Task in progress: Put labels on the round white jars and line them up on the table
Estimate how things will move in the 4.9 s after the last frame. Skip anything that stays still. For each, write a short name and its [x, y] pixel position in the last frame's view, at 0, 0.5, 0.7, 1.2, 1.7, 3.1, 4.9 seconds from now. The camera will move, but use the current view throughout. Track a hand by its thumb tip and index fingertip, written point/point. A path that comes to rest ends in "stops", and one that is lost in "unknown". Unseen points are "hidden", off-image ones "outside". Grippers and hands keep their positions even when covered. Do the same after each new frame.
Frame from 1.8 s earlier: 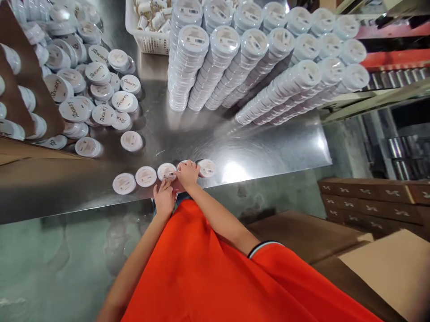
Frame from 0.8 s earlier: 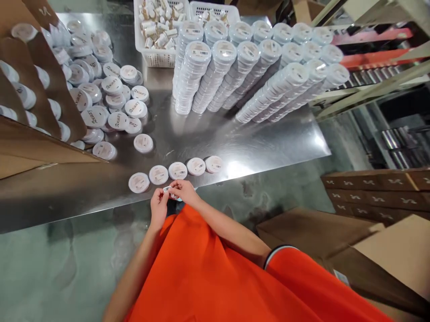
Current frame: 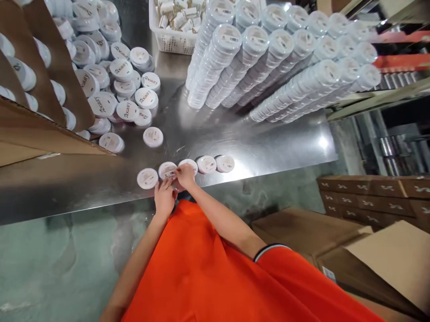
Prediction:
label strip: [173, 185] [172, 186] [173, 187] [169, 190] [162, 195] [157, 194] [165, 199]
round white jar: [225, 164] [225, 164] [225, 164] [225, 164] [225, 164] [225, 164] [222, 154]
left hand: [174, 190]/[177, 191] [174, 190]/[176, 190] [173, 190]/[176, 190] [163, 186]/[166, 191] [161, 193]/[160, 195] [158, 194]/[160, 198] [156, 200]/[152, 201]
right hand: [175, 171]/[174, 173] [173, 172]/[175, 171] [174, 170]/[177, 167] [167, 184]/[166, 180] [163, 192]/[161, 190] [151, 177]/[156, 174] [218, 166]/[223, 155]

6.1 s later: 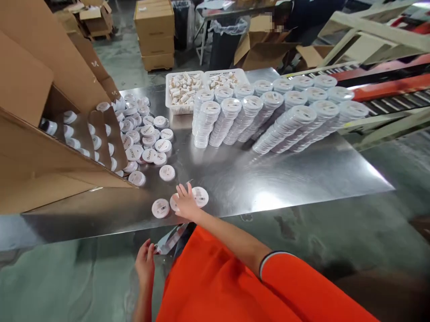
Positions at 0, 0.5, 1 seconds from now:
label strip: [168, 241] [162, 252] [168, 242]
round white jar: [161, 208] [156, 209] [183, 192]
round white jar: [177, 202] [198, 195] hidden
left hand: [152, 243]/[153, 247] [140, 260]/[142, 257] [150, 244]/[152, 247]
right hand: [180, 212]/[178, 196] [158, 219]/[152, 204] [177, 205]/[179, 192]

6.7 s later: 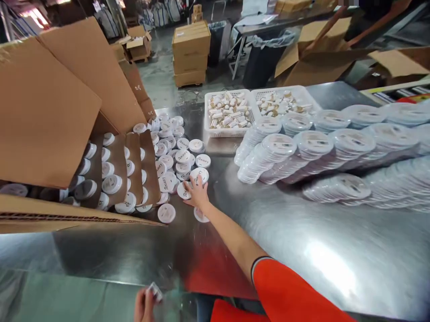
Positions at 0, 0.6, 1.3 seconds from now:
label strip: [155, 292] [206, 267] [215, 294]
round white jar: [167, 213] [180, 226] [200, 254]
round white jar: [185, 190] [221, 231] [224, 248]
round white jar: [200, 176] [234, 214] [249, 221]
left hand: [155, 275]/[158, 278] [193, 238]/[195, 243] [209, 285]/[212, 289]
right hand: [184, 202]/[184, 182] [222, 244]/[219, 222] [228, 241]/[223, 234]

